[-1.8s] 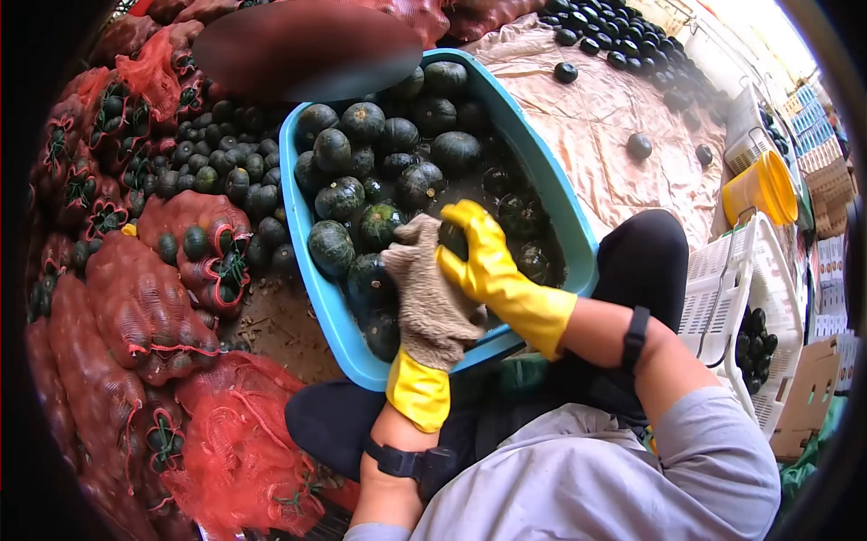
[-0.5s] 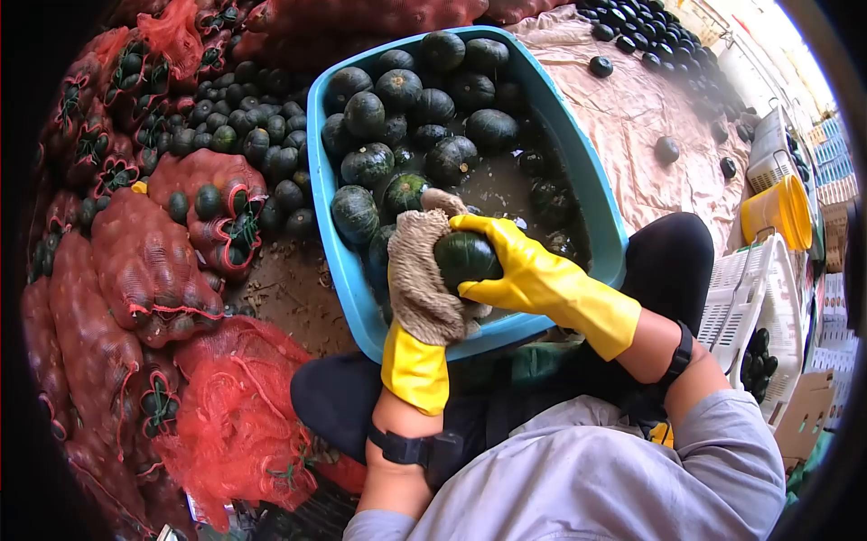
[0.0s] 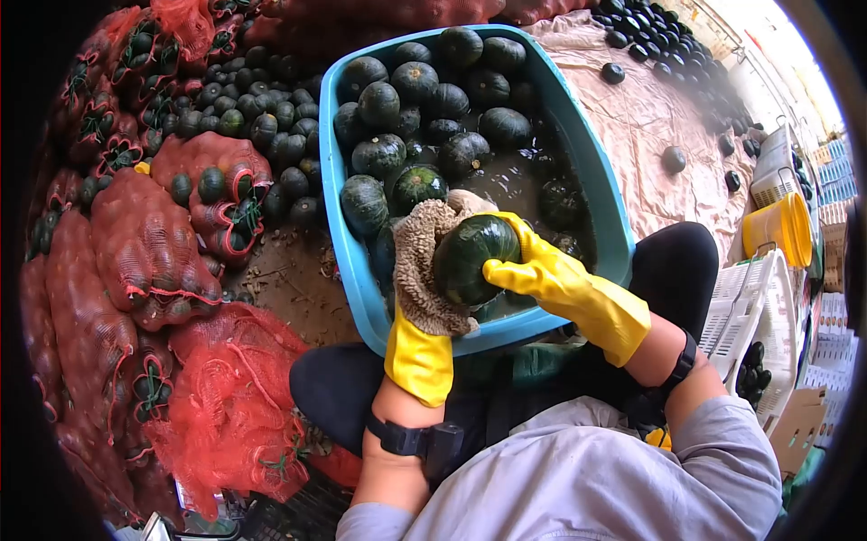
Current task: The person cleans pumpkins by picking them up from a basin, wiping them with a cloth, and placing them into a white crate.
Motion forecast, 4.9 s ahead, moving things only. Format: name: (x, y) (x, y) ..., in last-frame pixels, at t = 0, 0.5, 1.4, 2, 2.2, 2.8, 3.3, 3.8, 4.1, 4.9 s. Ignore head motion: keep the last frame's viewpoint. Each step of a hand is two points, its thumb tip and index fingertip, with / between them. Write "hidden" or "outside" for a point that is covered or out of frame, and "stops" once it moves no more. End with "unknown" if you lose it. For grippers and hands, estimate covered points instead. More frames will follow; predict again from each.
beige knobbly cloth: (423, 268) (425, 268) (414, 268) (426, 259) (464, 267) (463, 262) (436, 267) (435, 263) (443, 269) (478, 252)
dark green pumpkin: (475, 258) (478, 263) (796, 361) hidden hidden hidden hidden hidden hidden hidden
dark green pumpkin: hidden hidden (526, 234) (475, 238) (479, 202) (493, 241) (485, 260) (482, 263) (482, 251) (512, 247)
left hand: (497, 289)/(467, 215) (504, 274)/(483, 201) (456, 255)/(432, 235) (483, 240)/(463, 217) (455, 220)/(461, 199) (521, 252)/(511, 209) (512, 272)/(475, 214) (501, 270)/(483, 208) (502, 272)/(470, 216) (519, 263)/(491, 213)
right hand: (484, 274)/(478, 222) (486, 278)/(475, 211) (557, 227)/(554, 174) (471, 253)/(463, 203) (459, 212)/(474, 166) (479, 242)/(472, 210) (487, 262)/(476, 211) (478, 270)/(479, 224) (476, 270)/(477, 210) (502, 210)/(505, 189)

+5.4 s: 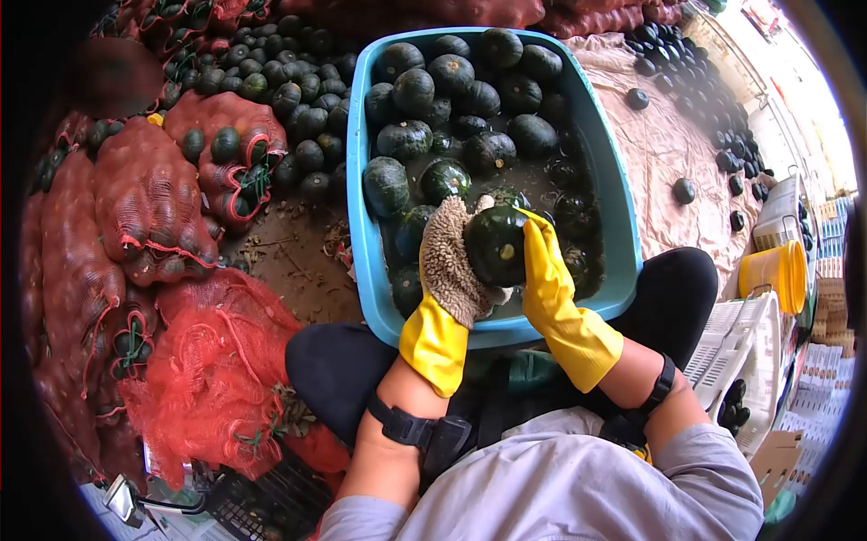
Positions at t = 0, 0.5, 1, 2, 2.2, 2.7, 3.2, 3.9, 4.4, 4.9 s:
beige knobbly cloth: (450, 264) (446, 260) (450, 258) (434, 244) (438, 240) (472, 235) (472, 275) (457, 264) (449, 255) (456, 261)
dark green pumpkin: (499, 245) (486, 242) (500, 251) hidden hidden hidden (706, 219) stops
striped dark green pumpkin: hidden hidden hidden hidden (486, 201) (499, 271) (498, 250) (500, 260) (494, 253) (495, 235)
left hand: (512, 274)/(488, 206) (518, 252)/(502, 203) (488, 202)/(492, 198) (497, 244)/(468, 200) (512, 253)/(484, 225) (533, 251)/(525, 206) (494, 208)/(517, 208) (527, 292)/(522, 231) (530, 266)/(516, 214) (468, 201)/(495, 194)
right hand: (506, 242)/(513, 212) (498, 237)/(503, 195) (534, 219)/(494, 217) (477, 228)/(484, 182) (478, 216)/(475, 187) (487, 273)/(503, 219) (496, 250)/(496, 213) (498, 270)/(499, 223) (496, 253)/(497, 208) (496, 235)/(505, 199)

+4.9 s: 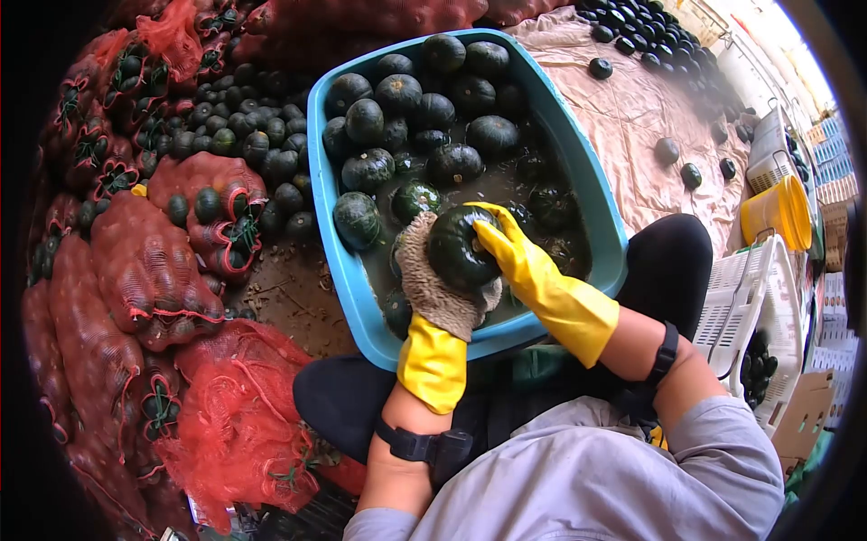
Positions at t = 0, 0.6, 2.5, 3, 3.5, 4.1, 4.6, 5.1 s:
beige knobbly cloth: (429, 281) (426, 273) (438, 273) (420, 265) (429, 282) (425, 271) (421, 275) (425, 267)
striped dark green pumpkin: (463, 248) (487, 264) hidden hidden hidden hidden hidden hidden
striped dark green pumpkin: hidden hidden (478, 271) (469, 265) (461, 248) (468, 255) (520, 169) hidden
left hand: (428, 221)/(456, 207) (434, 223)/(466, 216) (440, 227)/(452, 219) (508, 279)/(489, 227) (435, 228)/(448, 213) (429, 225)/(426, 213) (398, 233)/(451, 222) (472, 245)/(451, 238)
right hand: (463, 248)/(469, 208) (513, 212)/(468, 229) (463, 278)/(456, 235) (471, 263)/(458, 225) (463, 248)/(464, 215) (472, 276)/(463, 214) (539, 157)/(526, 143) (485, 241)/(478, 217)

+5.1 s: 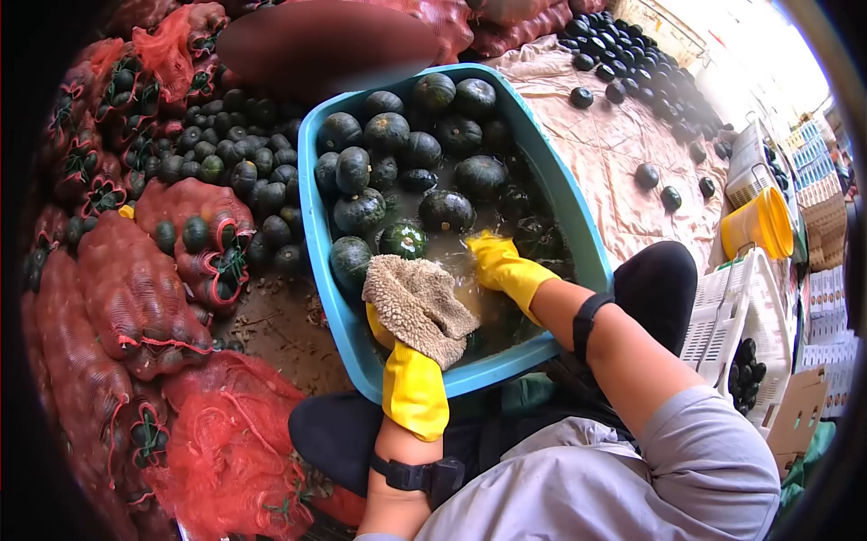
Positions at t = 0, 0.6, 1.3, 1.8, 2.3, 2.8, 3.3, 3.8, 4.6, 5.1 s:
beige knobbly cloth: (417, 304) (461, 319) (426, 306) (429, 323) (426, 317) (426, 308) (435, 292) (447, 278) (421, 289) (418, 289)
mottled dark green pumpkin: (479, 247) (471, 248) (469, 319) (457, 293) (454, 277) (462, 294) (470, 286) (482, 264) hidden hidden
dark green pumpkin: (446, 211) (446, 211) (446, 211) (446, 211) (446, 211) (446, 211) (446, 211) (446, 211) (431, 223) (453, 250)
left hand: (463, 283)/(442, 276) (496, 283)/(478, 262) (484, 297)/(486, 265) (494, 301)/(477, 264) (433, 278)/(438, 255) (461, 288)/(436, 262) (463, 279)/(461, 250) (450, 269)/(443, 245) (408, 263)/(422, 262) (442, 263)/(434, 263)
right hand: (472, 275)/(465, 252) (451, 271)/(464, 227) (462, 301)/(455, 265) (463, 321)/(458, 257) (458, 289)/(461, 250) (460, 320)/(455, 250) (454, 311)/(471, 247) (487, 253)/(477, 225) (442, 240)/(419, 194) (478, 237)/(475, 204)

